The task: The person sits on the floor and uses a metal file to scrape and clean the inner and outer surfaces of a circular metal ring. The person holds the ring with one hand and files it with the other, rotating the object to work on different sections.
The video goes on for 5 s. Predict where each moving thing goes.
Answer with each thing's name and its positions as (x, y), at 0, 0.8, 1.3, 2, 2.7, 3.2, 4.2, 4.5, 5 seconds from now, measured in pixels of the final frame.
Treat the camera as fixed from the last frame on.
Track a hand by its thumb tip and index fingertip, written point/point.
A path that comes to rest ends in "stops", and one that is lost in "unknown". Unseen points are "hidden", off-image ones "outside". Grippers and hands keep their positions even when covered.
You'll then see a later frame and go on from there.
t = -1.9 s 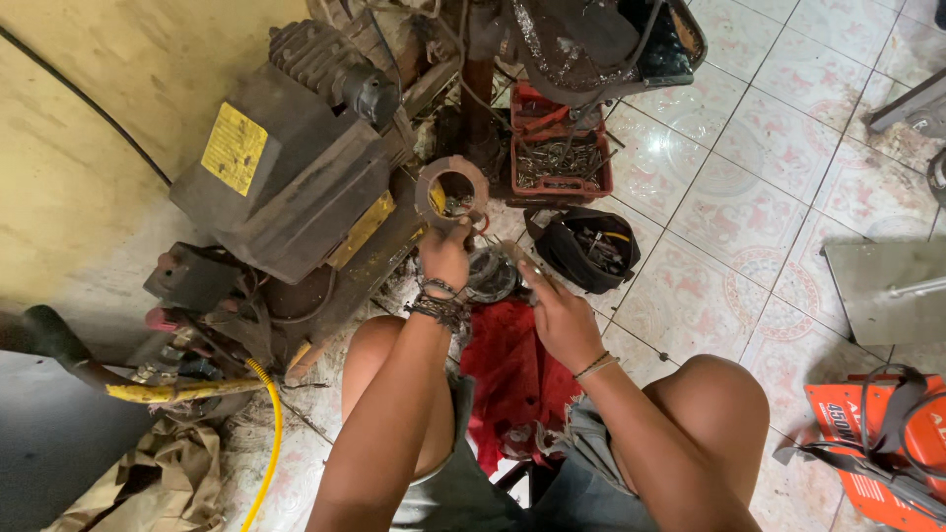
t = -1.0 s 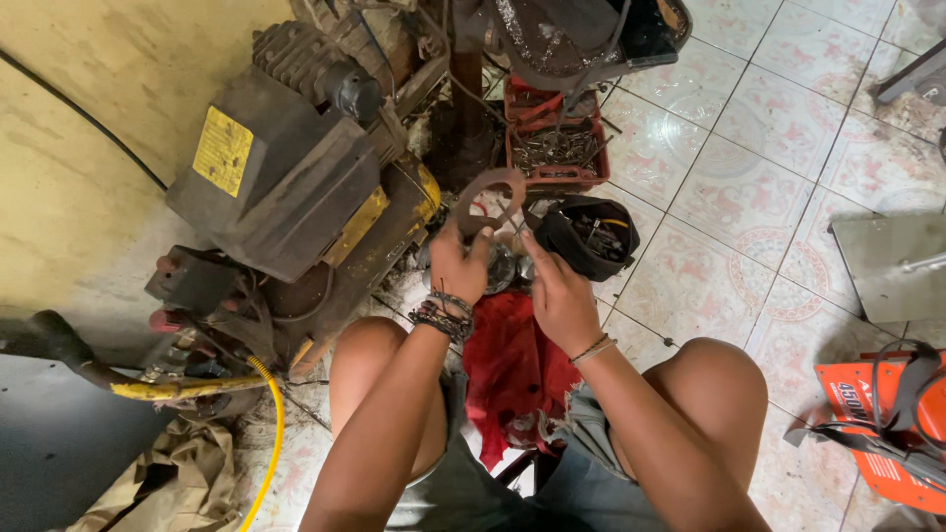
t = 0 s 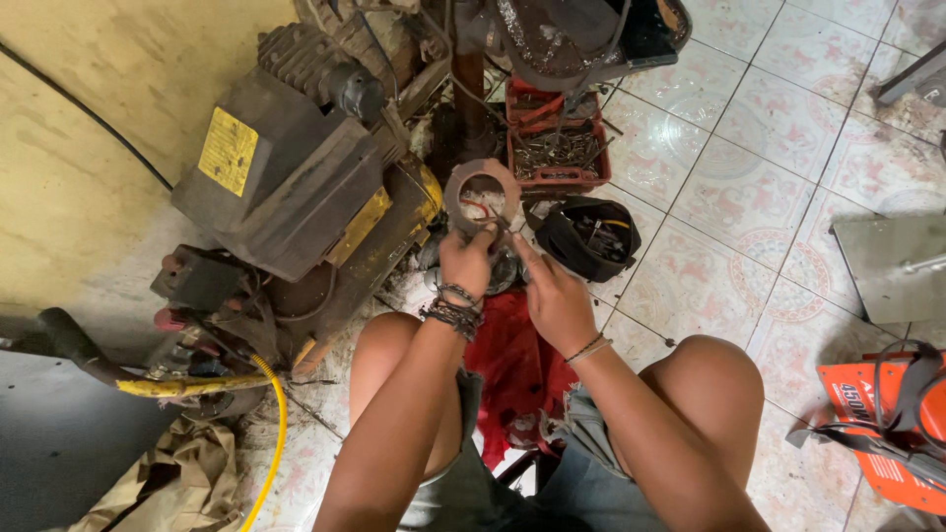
flat rusty metal ring: (482, 198) (461, 190) (487, 198) (467, 197) (454, 205) (458, 203) (497, 199) (480, 200) (491, 203)
left hand: (493, 224)/(488, 222) (463, 219)/(469, 233) (491, 227)/(491, 230) (476, 222)/(476, 223) (468, 235)/(470, 243) (466, 230)/(471, 236) (496, 230)/(493, 235) (493, 220)/(491, 224) (498, 236)/(493, 237)
right hand: (538, 275)/(514, 232) (546, 278)/(522, 241) (549, 273)/(531, 235) (539, 284)/(511, 244) (530, 290)/(499, 254) (533, 285)/(506, 251) (550, 269)/(531, 231) (538, 277)/(517, 240) (539, 279)/(515, 240)

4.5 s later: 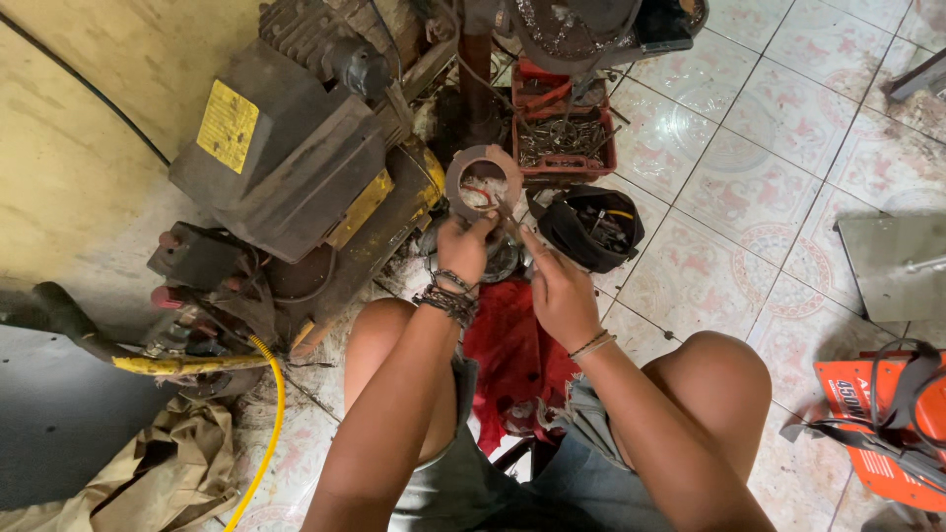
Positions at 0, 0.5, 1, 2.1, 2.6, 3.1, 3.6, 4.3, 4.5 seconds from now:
flat rusty metal ring: (483, 185) (494, 188) (492, 191) (492, 188) (488, 179) (459, 172) (521, 197) (487, 181) (481, 181)
long flat metal file: (540, 253) (539, 250) (539, 249) (543, 248) (549, 245) (552, 255) (563, 248) (561, 245) (550, 254)
left hand: (496, 205)/(494, 210) (500, 222)/(496, 223) (501, 221)/(494, 224) (499, 219)/(494, 221) (495, 211)/(494, 211) (466, 197)/(473, 207) (502, 209)/(509, 205) (494, 204)/(494, 212) (488, 201)/(489, 202)
right hand: (541, 265)/(521, 226) (542, 267)/(519, 226) (542, 270)/(519, 227) (545, 270)/(521, 229) (550, 262)/(524, 224) (556, 276)/(529, 239) (565, 259)/(546, 223) (562, 262)/(546, 225) (551, 270)/(528, 231)

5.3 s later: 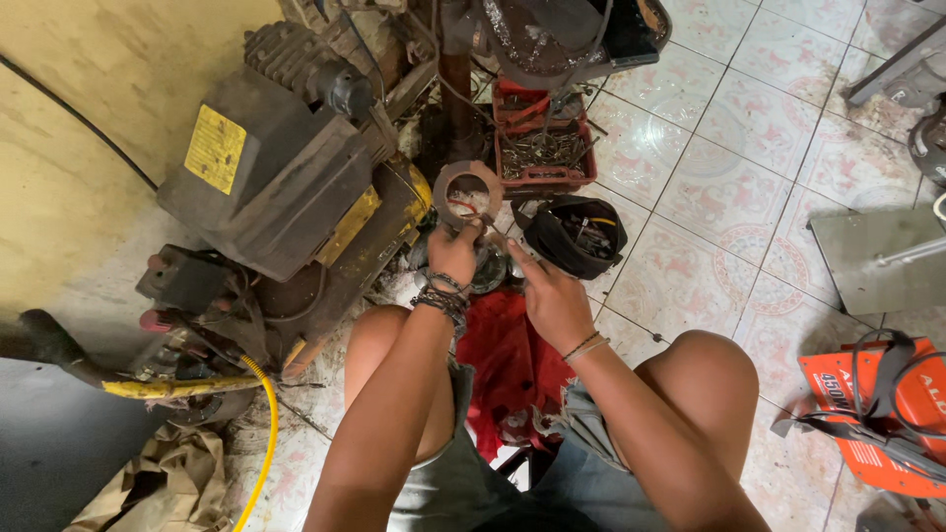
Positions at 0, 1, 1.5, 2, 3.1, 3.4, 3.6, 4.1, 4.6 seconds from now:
flat rusty metal ring: (467, 197) (482, 194) (474, 188) (474, 190) (497, 211) (470, 193) (465, 194) stops
long flat metal file: (534, 260) (545, 253) (540, 256) (537, 261) (536, 265) (536, 262) (533, 264) (538, 267) (551, 283)
left hand: (476, 216)/(473, 213) (475, 213)/(475, 225) (480, 212)/(476, 207) (481, 208)/(479, 215) (480, 227)/(476, 236) (473, 218)/(473, 231) (470, 215)/(470, 218) (470, 215)/(469, 219) (471, 222)/(471, 226)
right hand: (534, 280)/(508, 242) (549, 268)/(530, 233) (538, 272)/(518, 231) (538, 279)/(515, 238) (537, 277)/(513, 240) (537, 276)/(517, 241) (534, 283)/(510, 245) (531, 284)/(508, 246) (534, 272)/(499, 248)

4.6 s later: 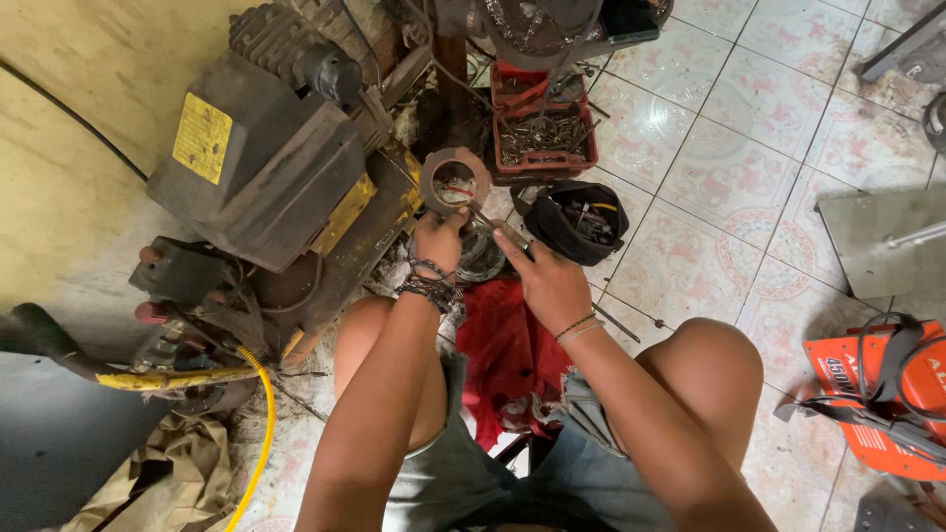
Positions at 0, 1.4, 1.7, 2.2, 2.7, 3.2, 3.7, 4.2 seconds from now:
flat rusty metal ring: (454, 183) (448, 187) (447, 188) (453, 182) (456, 186) (435, 178) (462, 184) (478, 193)
long flat metal file: (547, 269) (546, 272) (544, 274) (537, 267) (518, 253) (531, 246) (531, 255) (544, 252)
left hand: (466, 208)/(467, 212) (458, 210)/(459, 220) (453, 214)/(455, 222) (464, 208)/(465, 216) (463, 219)/(463, 223) (445, 206)/(449, 215) (459, 209)/(464, 213) (474, 220)/(477, 227)
right hand: (529, 258)/(494, 234) (522, 265)/(490, 242) (521, 265)/(486, 238) (517, 264)/(490, 232) (515, 265)/(488, 230) (531, 260)/(513, 222) (534, 264)/(510, 233) (548, 255)/(524, 226)

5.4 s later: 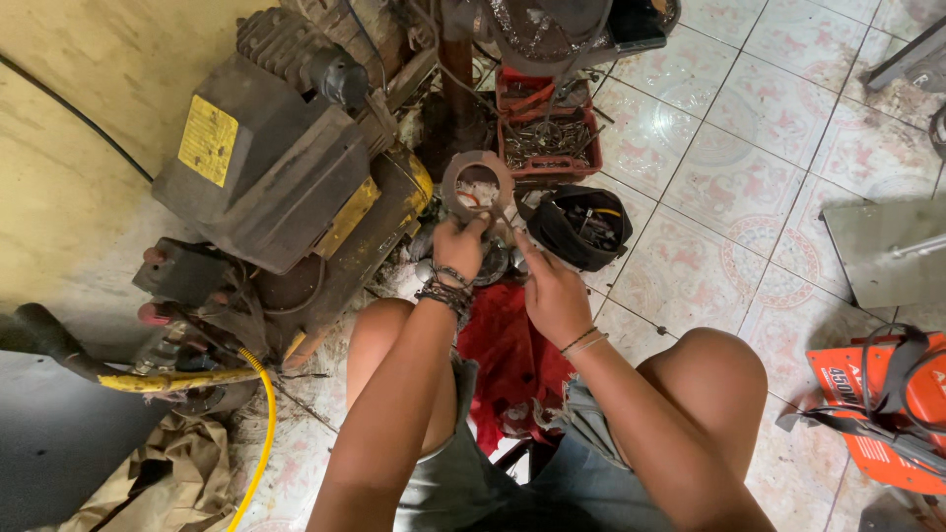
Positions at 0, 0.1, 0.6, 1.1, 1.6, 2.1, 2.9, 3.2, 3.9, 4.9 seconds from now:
flat rusty metal ring: (477, 188) (475, 187) (478, 186) (500, 198) (489, 191) (468, 180) (461, 192) (467, 195) (479, 202) (475, 177)
long flat metal file: (540, 253) (538, 253) (536, 255) (534, 251) (534, 250) (528, 251) (539, 267) (544, 272) (550, 278) (537, 251)
left hand: (483, 217)/(482, 233) (477, 212)/(480, 227) (489, 215)/(486, 219) (502, 227)/(500, 223) (494, 215)/(494, 212) (476, 204)/(474, 203) (460, 220)/(465, 228) (463, 227)/(466, 230) (470, 234)/(466, 239) (487, 211)/(487, 216)
right hand: (535, 274)/(514, 229) (536, 275)/(513, 231) (534, 272)/(510, 231) (533, 271)/(513, 229) (532, 272)/(511, 230) (530, 273)/(503, 235) (535, 270)/(510, 239) (538, 272)/(509, 242) (538, 282)/(508, 252) (532, 257)/(516, 221)

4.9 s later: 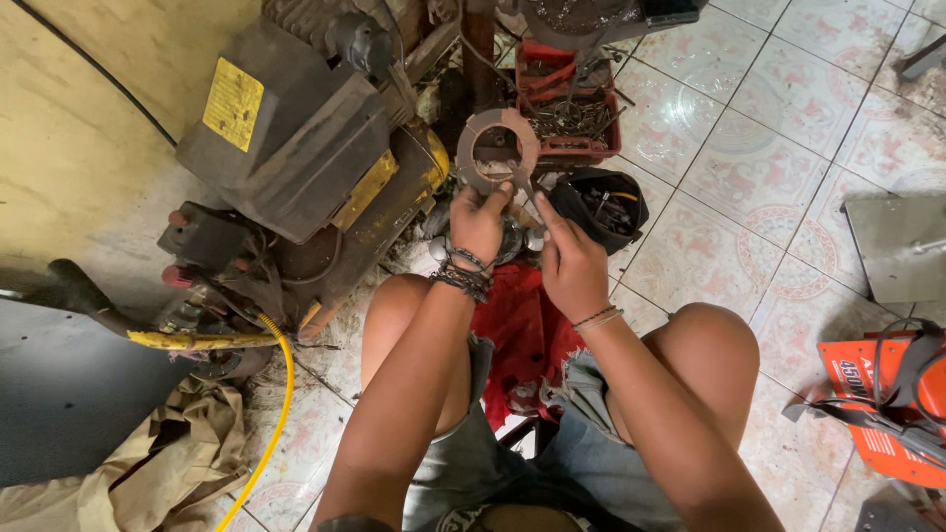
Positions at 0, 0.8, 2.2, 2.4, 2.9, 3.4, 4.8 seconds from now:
flat rusty metal ring: (497, 151) (496, 144) (521, 110) (516, 93) (512, 99) (518, 106) (515, 110)
long flat metal file: (557, 226) (556, 228) (566, 187) stops
left hand: (507, 185)/(506, 191) (499, 182)/(502, 187) (525, 143)/(532, 151) (519, 132)/(516, 154) (517, 134)/(522, 138) (521, 142)/(522, 155) (519, 147)/(521, 153)
right hand: (552, 232)/(538, 195) (552, 240)/(528, 203) (560, 207)/(541, 146) (561, 198)/(539, 141) (552, 198)/(538, 148) (554, 202)/(543, 155) (555, 202)/(539, 157)

